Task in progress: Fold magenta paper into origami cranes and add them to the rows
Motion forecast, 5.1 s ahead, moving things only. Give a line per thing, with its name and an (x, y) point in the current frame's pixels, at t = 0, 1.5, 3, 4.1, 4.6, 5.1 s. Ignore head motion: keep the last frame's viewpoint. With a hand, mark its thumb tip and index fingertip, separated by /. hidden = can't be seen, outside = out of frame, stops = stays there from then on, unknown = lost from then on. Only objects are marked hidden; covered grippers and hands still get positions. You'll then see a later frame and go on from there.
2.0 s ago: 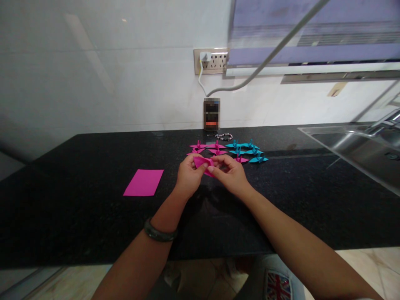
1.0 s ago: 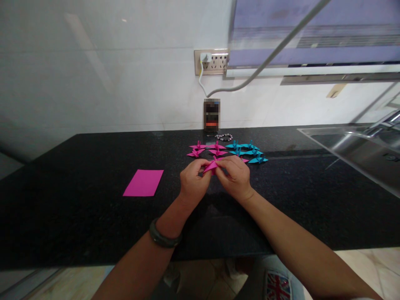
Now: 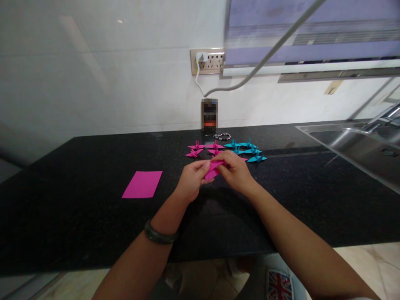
folded magenta paper: (212, 171) (216, 175) (208, 168) (206, 169) (206, 166) (212, 170)
left hand: (211, 164)/(214, 162) (214, 167)/(214, 168) (209, 162)/(210, 165) (205, 160)/(206, 166) (204, 159)/(202, 161) (214, 168)/(212, 165)
right hand: (219, 165)/(212, 160) (216, 162)/(214, 163) (216, 160)/(214, 161) (211, 171)/(206, 171) (210, 170)/(211, 170) (216, 165)/(214, 164)

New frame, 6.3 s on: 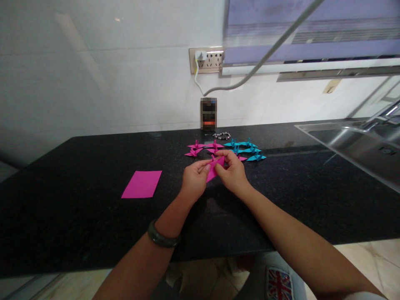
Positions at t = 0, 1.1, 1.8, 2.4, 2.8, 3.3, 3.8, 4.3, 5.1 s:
left hand: (212, 167)/(213, 161) (212, 165)/(213, 162) (211, 166)/(212, 162) (211, 166)/(213, 163) (211, 166)/(212, 163) (212, 169)/(212, 159) (212, 172)/(213, 156) (214, 173)/(212, 156) (214, 175)/(213, 160)
right hand: (216, 164)/(216, 154) (217, 160)/(215, 161) (218, 160)/(214, 160) (219, 159)/(215, 160) (219, 158)/(214, 161) (211, 165)/(211, 163) (211, 170)/(212, 167) (211, 166)/(213, 166) (225, 149)/(220, 167)

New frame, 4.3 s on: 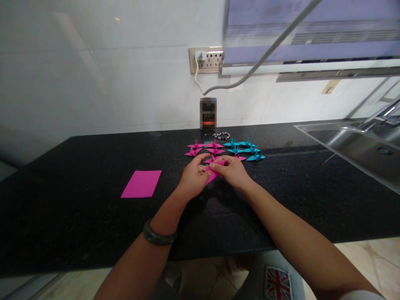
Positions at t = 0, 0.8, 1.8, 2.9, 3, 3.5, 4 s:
folded magenta paper: (213, 172) (214, 171) (211, 168) (202, 166) (201, 166) (202, 167) (210, 178)
left hand: (213, 173)/(211, 156) (213, 175)/(212, 160) (212, 167)/(208, 159) (203, 158)/(205, 163) (202, 157)/(205, 162) (206, 160)/(206, 162) (213, 169)/(215, 172)
right hand: (211, 166)/(212, 165) (225, 149)/(219, 166) (215, 167)/(212, 164) (206, 171)/(202, 158) unknown

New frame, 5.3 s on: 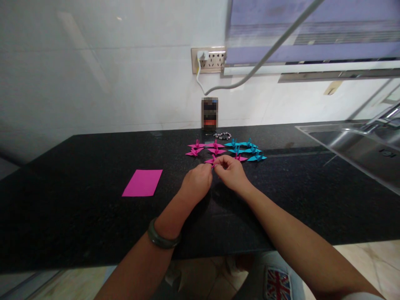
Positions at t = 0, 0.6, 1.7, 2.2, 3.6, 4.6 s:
folded magenta paper: (212, 169) (209, 179) (209, 182) (209, 182) (209, 167) (209, 169)
left hand: (211, 171)/(212, 173) (213, 169)/(214, 172) (216, 174)/(218, 177) (217, 174)/(217, 177) (210, 160)/(211, 165) (211, 164)/(210, 164)

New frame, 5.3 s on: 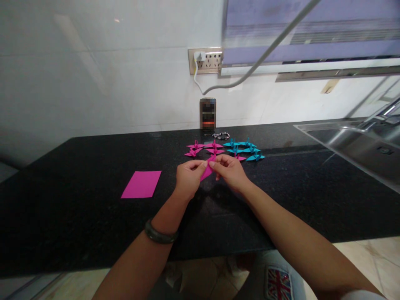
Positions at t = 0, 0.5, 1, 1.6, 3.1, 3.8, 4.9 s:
folded magenta paper: (208, 169) (211, 171) (213, 169) (209, 166) (214, 166) (210, 163) (209, 161)
left hand: (208, 163)/(209, 163) (210, 165)/(211, 165) (210, 166)/(211, 166) (216, 168)/(212, 168) (215, 166)/(215, 176) (214, 168)/(217, 176) (210, 163)/(213, 164)
right hand: (210, 163)/(213, 166) (212, 162)/(213, 165) (223, 151)/(219, 168) (215, 158)/(220, 166) (215, 158)/(215, 165) (213, 163)/(213, 163) (213, 162)/(213, 159)

